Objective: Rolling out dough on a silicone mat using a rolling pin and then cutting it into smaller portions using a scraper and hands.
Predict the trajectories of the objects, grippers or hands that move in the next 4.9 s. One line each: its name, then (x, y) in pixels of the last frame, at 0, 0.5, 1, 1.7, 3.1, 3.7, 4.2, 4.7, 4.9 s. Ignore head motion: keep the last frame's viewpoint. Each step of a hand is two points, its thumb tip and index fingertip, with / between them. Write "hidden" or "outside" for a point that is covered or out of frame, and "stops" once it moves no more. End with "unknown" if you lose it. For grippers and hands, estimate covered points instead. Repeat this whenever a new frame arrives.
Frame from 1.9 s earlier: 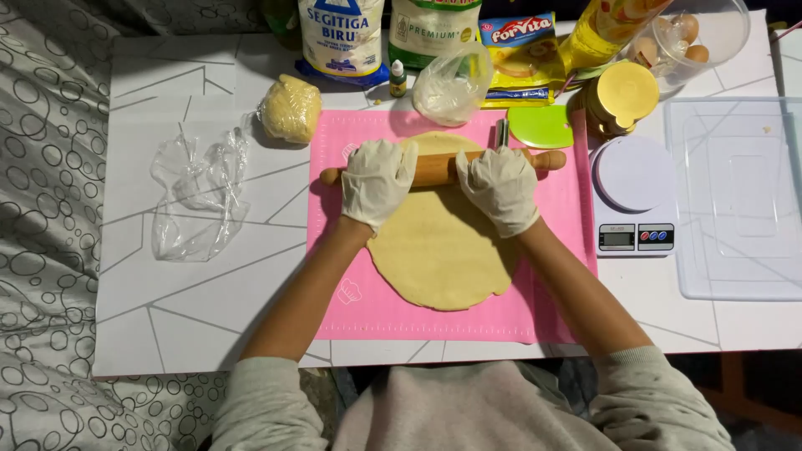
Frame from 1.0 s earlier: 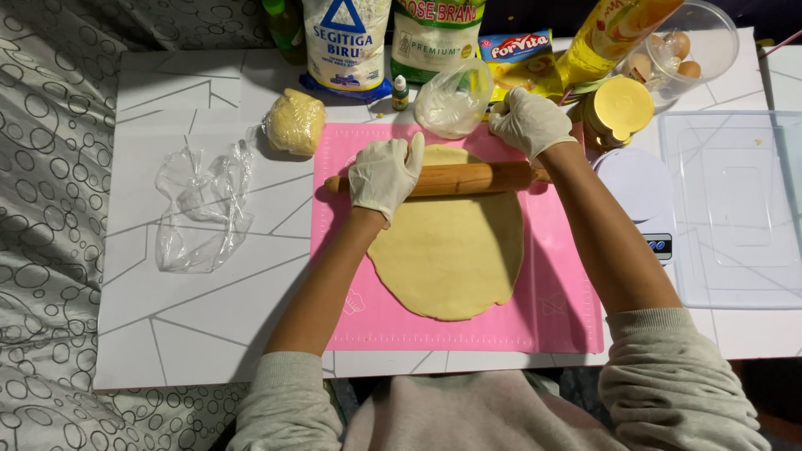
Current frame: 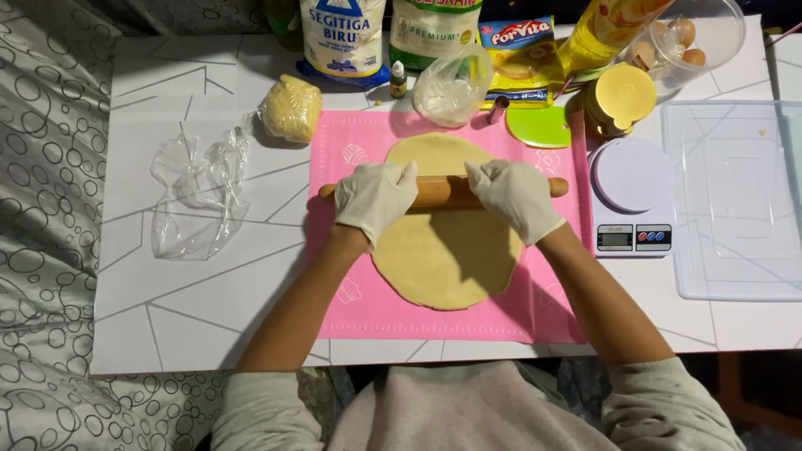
wooden rolling pin: (444, 190) (446, 221) (448, 250) (445, 243) (448, 307) (449, 254) (444, 181) (446, 217) (446, 219)
left hand: (418, 169)/(397, 187) (429, 182)/(407, 206) (431, 213)/(420, 230) (425, 199)/(409, 213) (427, 269)/(407, 278) (429, 293)/(399, 242) (412, 113)/(398, 137) (427, 196)/(406, 206) (423, 189)/(405, 199)
right hand: (474, 154)/(499, 170) (474, 189)/(493, 204) (465, 221)/(484, 231) (465, 215)/(490, 221) (450, 278)/(490, 306) (505, 281)/(506, 246) (465, 104)/(494, 139) (470, 194)/(492, 213) (470, 190)/(498, 203)

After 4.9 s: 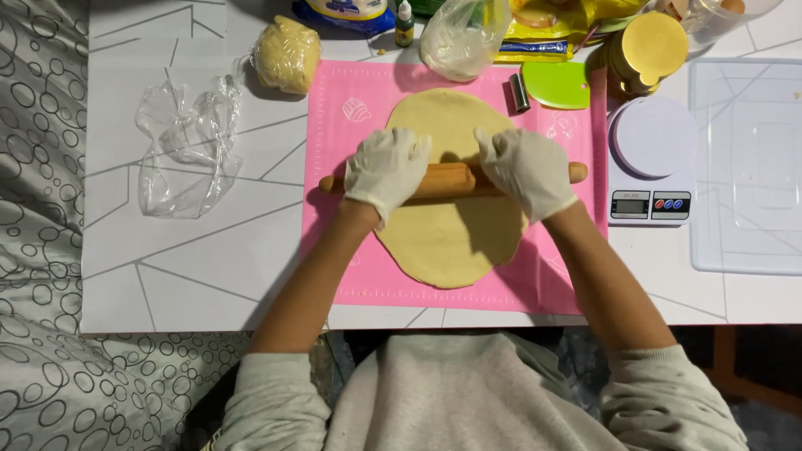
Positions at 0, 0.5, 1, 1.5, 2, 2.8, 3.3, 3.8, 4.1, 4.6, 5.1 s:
wooden rolling pin: (452, 179) (455, 207) (454, 225) (458, 221) (451, 214) (455, 222) (454, 250) (456, 288) (457, 219) (451, 125) (451, 141)
small metal cylinder cutter: (518, 93) (518, 93) (522, 88) (527, 40) (514, 91) stops
left hand: (429, 145)/(409, 157) (434, 169)/(408, 178) (448, 214)/(415, 215) (445, 198)/(414, 210) (445, 190)/(412, 195) (431, 163)/(408, 175) (434, 201)/(400, 219) (421, 311)/(416, 257) (429, 250)/(417, 199) (420, 70)/(400, 92) (416, 112)/(402, 83)
right hand: (479, 148)/(508, 164) (467, 158)/(500, 181) (500, 104)/(528, 108) (508, 52)/(531, 48) (500, 118)/(521, 136) (478, 174)/(511, 203) (467, 188)/(496, 206) (456, 304)/(481, 291) (479, 244)/(497, 215) (481, 91)/(502, 105) (474, 120)/(497, 140)

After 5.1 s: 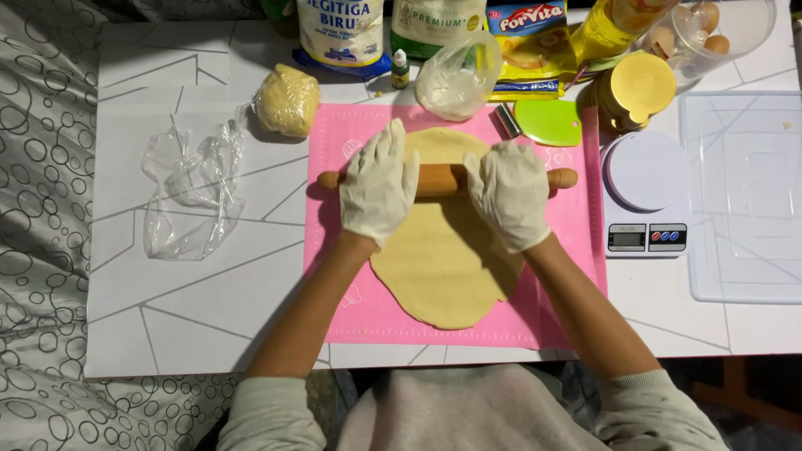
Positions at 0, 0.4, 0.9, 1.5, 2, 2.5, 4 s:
wooden rolling pin: (447, 179) (451, 220) (453, 274) (451, 288) (452, 310) (271, 192) (236, 210)
left hand: (413, 154)/(398, 125) (426, 144)/(402, 161) (446, 248)/(411, 208) (431, 249)/(404, 212) (436, 346)/(427, 287) (281, 234)/(248, 239) (471, 204)/(470, 165)
right hand: (469, 158)/(492, 176) (475, 143)/(498, 157) (461, 248)/(493, 263) (456, 245)/(492, 265) (506, 306)/(511, 318) (560, 264)/(569, 304) (538, 135)/(551, 113)

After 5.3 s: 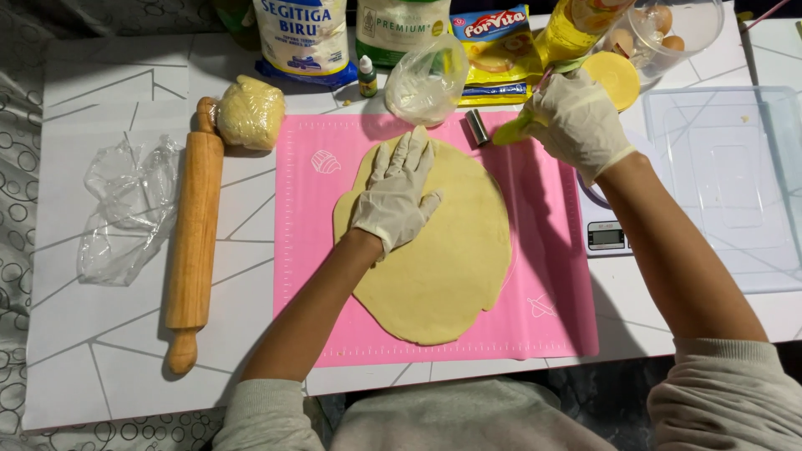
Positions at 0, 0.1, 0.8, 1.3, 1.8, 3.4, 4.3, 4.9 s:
green plastic dough scraper: (518, 128) (522, 124) (490, 180) (479, 159) (491, 230) (492, 146) (483, 168) (528, 113)
left hand: (437, 193)/(429, 145) (433, 188)/(452, 150) (457, 196)/(466, 158) (455, 202)/(454, 158) (458, 198)/(463, 160) (428, 161)/(435, 191) (438, 160)/(434, 187) (436, 166)/(427, 188)
right hand: (505, 130)/(528, 114) (531, 120)/(557, 135) (503, 176)/(514, 168) (496, 162)/(487, 128) (503, 243)/(504, 210) (514, 124)/(505, 84) (491, 146)/(485, 113) (550, 81)/(560, 95)

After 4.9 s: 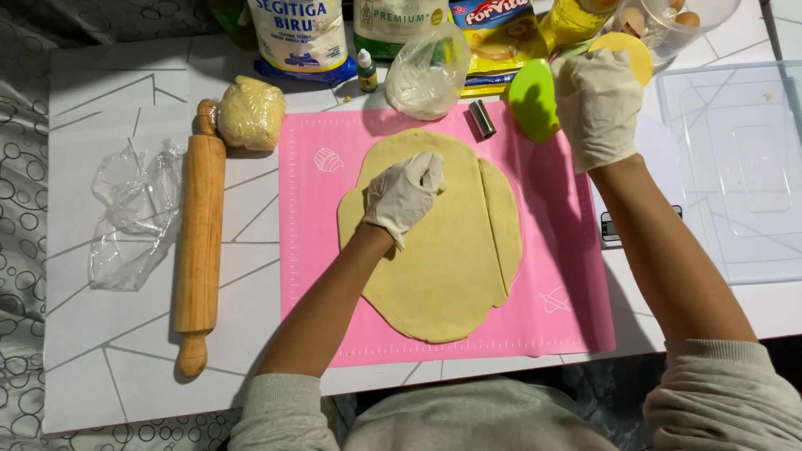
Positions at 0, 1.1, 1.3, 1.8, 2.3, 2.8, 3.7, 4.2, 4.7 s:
strip of dough: (503, 225) (513, 253) (510, 251) (506, 218) (477, 180) (479, 186) (642, 154) stops
left hand: (439, 159)/(431, 182) (448, 163)/(436, 181) (453, 161)/(449, 181) (522, 221)/(528, 210) (452, 172)/(467, 173) (474, 176)/(485, 192) (448, 154)/(462, 182) (440, 154)/(447, 189) (437, 168)/(440, 182)
right hand: (556, 65)/(567, 80) (518, 267)/(511, 264) (514, 237)/(518, 211) (510, 215)/(516, 218) (650, 223)/(642, 229) (646, 232)/(631, 210) (672, 132)/(688, 158) (714, 123)/(697, 133) (530, 232)/(537, 257)

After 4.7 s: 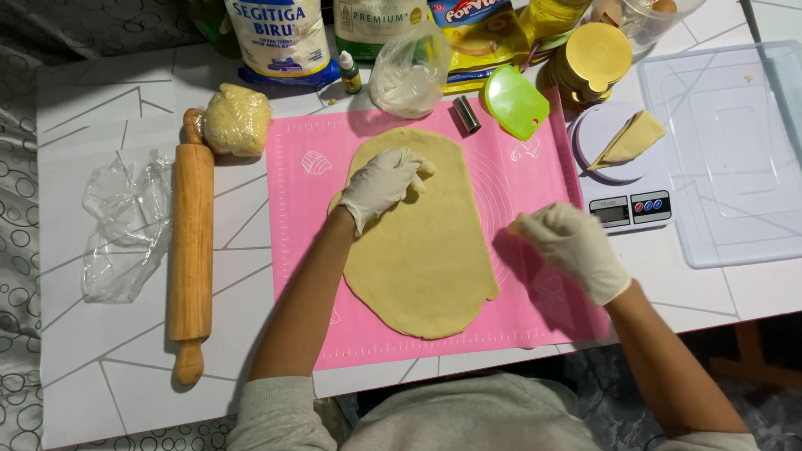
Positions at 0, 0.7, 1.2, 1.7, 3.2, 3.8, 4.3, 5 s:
green plastic dough scraper: (516, 103) (516, 103) (516, 103) (516, 103) (521, 164) (542, 209) (534, 81) (502, 82)
strip of dough: (630, 140) (624, 143) (619, 143) (507, 194) (494, 194) (491, 199) (467, 185) (459, 166)
left hand: (422, 163)/(427, 177) (431, 172)/(409, 183) (434, 164)/(426, 176) (472, 198)/(473, 192) (475, 204)/(475, 189) (473, 206)/(472, 190) (454, 165)/(462, 164) (452, 151)/(450, 148)
right hand: (519, 222)/(527, 247) (653, 147)/(620, 134) (659, 144)/(634, 109) (550, 178)/(536, 157) (513, 152)/(512, 148) (528, 183)/(532, 177) (555, 65)/(560, 59) (501, 104)/(502, 101)

